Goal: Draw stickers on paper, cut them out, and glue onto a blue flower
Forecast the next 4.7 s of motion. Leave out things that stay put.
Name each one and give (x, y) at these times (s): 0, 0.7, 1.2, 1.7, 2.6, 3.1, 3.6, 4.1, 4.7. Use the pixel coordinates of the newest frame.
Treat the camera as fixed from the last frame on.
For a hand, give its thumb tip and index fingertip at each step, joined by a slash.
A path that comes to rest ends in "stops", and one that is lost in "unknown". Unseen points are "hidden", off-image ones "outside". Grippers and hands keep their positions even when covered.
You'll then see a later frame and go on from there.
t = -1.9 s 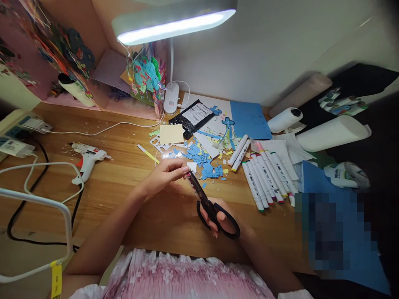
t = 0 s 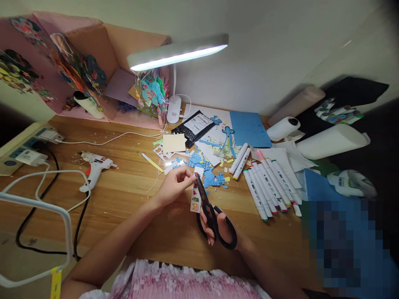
black scissors: (209, 213) (209, 214) (208, 216) (208, 215) (208, 214) (207, 210) (207, 205) (222, 207) (207, 211)
white paper strip with drawn stickers: (196, 191) (192, 192) (191, 191) (189, 190) (196, 190) (197, 191) (201, 189) (190, 177) (216, 196)
left hand: (199, 177)/(194, 182) (198, 179)/(191, 184) (195, 173)/(191, 175) (196, 174)/(192, 177) (194, 178)/(194, 178) (195, 175)/(192, 177) (197, 171)/(195, 176) (180, 161)/(178, 169) (200, 179)/(198, 183)
right hand: (225, 216)/(203, 222) (222, 222)/(205, 225) (218, 226)/(205, 228) (217, 225)/(206, 226) (217, 223)/(203, 223) (214, 220)/(202, 222) (215, 208)/(195, 219) (240, 209)/(206, 220) (221, 216)/(192, 223)

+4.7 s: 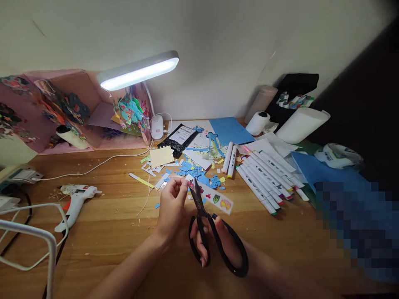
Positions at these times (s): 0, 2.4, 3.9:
white paper strip with drawn stickers: (209, 195) (217, 185) (208, 201)
left hand: (189, 180)/(189, 187) (202, 192)/(198, 200) (192, 184)/(188, 192)
right hand: (218, 215)/(191, 237) (233, 227)/(206, 245) (218, 223)/(209, 238)

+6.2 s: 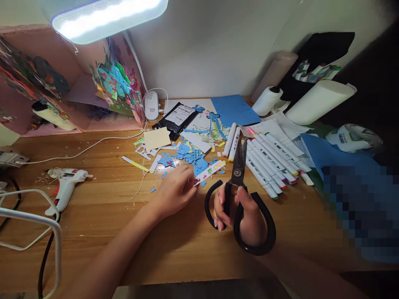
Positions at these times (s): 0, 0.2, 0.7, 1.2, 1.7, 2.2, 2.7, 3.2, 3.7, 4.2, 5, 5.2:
black scissors: (237, 184) (234, 183) (207, 194) (202, 202) (205, 203) (205, 204) (205, 205) (206, 203) (208, 209) (207, 210) stops
white paper strip with drawn stickers: (207, 173) (203, 167) (185, 157) (189, 160) (188, 164) (189, 164) (192, 163) (190, 162) (189, 165) (189, 168) (191, 172) (188, 175)
left hand: (194, 183)/(191, 188) (200, 179)/(194, 182) (190, 165)/(187, 167) (193, 168)/(185, 176) (195, 168)/(187, 182) (193, 167)/(187, 180) (189, 164)/(187, 176) (192, 168)/(188, 177) (194, 170)/(192, 177) (193, 171)/(190, 179) (189, 170)/(183, 184) (187, 171)/(180, 185)
right hand: (240, 185)/(222, 204) (238, 183)/(220, 202) (219, 198)/(196, 214) (215, 210)/(196, 224) (217, 214)/(197, 222) (216, 217)/(198, 221) (216, 217)/(201, 225) (217, 215)/(199, 223) (218, 220)/(203, 225) (216, 224)/(201, 225) (230, 223)/(199, 231) (222, 224)/(200, 232)

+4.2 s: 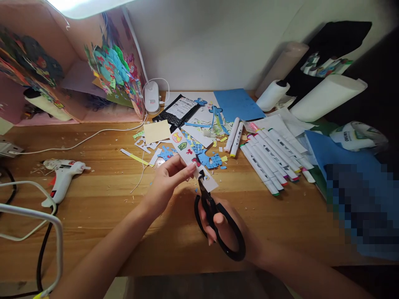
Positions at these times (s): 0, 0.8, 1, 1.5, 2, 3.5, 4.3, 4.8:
black scissors: (209, 204) (207, 202) (206, 203) (205, 205) (202, 210) (203, 210) (201, 206) (202, 206)
white paper strip with drawn stickers: (193, 160) (194, 165) (191, 168) (190, 167) (197, 175) (197, 176) (190, 170) (190, 175)
left hand: (196, 165)/(192, 173) (191, 164)/(185, 178) (189, 164)/(181, 179) (185, 158)/(179, 174) (186, 158)/(177, 173) (182, 153)/(175, 167) (183, 157)/(179, 173) (184, 160)/(176, 180)
right hand: (219, 219)/(202, 220) (234, 219)/(200, 226) (225, 219)/(201, 226) (224, 226)/(202, 227) (224, 232)/(199, 234) (219, 233)/(199, 232) (217, 220)/(196, 228) (223, 219)/(198, 228)

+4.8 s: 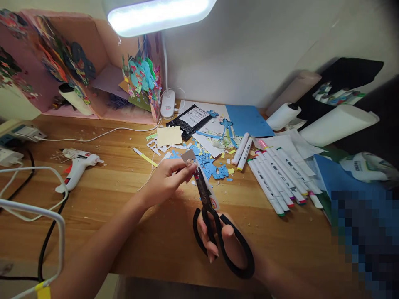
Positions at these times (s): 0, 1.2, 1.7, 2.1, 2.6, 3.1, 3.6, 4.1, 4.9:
black scissors: (209, 213) (210, 212) (211, 216) (208, 217) (206, 221) (206, 223) (208, 214) (216, 210) (218, 210)
white paper strip with drawn stickers: (201, 180) (186, 177) (188, 182) (188, 184) (187, 185) (182, 186) (193, 177) (209, 165) (216, 173)
left hand: (197, 166)/(186, 184) (189, 162)/(184, 174) (190, 167)/(181, 180) (189, 168)/(181, 182) (190, 169)/(181, 182) (190, 170)/(184, 184) (192, 164)/(184, 179) (199, 165)/(198, 183) (207, 175)/(205, 193)
right hand: (231, 228)/(202, 235) (230, 214)/(205, 240) (230, 221)/(209, 242) (232, 227)/(207, 247) (228, 228)/(206, 249) (225, 239)/(206, 248) (227, 228)/(205, 239) (235, 220)/(208, 232) (250, 231)/(206, 233)

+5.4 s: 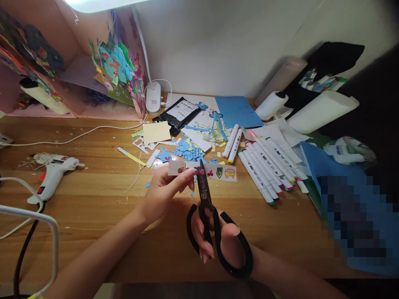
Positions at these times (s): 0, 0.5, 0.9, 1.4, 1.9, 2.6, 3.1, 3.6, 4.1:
white paper strip with drawn stickers: (202, 170) (193, 173) (191, 170) (185, 173) (179, 174) (173, 174) (180, 165) (188, 170) (189, 171)
left hand: (193, 171)/(191, 191) (182, 163)/(182, 182) (182, 161)/(184, 173) (183, 161)/(179, 172) (178, 160)/(173, 173) (177, 159)/(167, 175) (180, 165)/(174, 179) (188, 172)/(181, 186) (190, 170)/(182, 186)
right hand: (237, 229)/(198, 232) (229, 230)/(198, 237) (224, 227)/(200, 234) (228, 203)/(200, 231) (219, 218)/(200, 230) (209, 229)/(205, 233) (210, 218)/(200, 225) (228, 223)/(198, 230) (228, 225)/(199, 230)

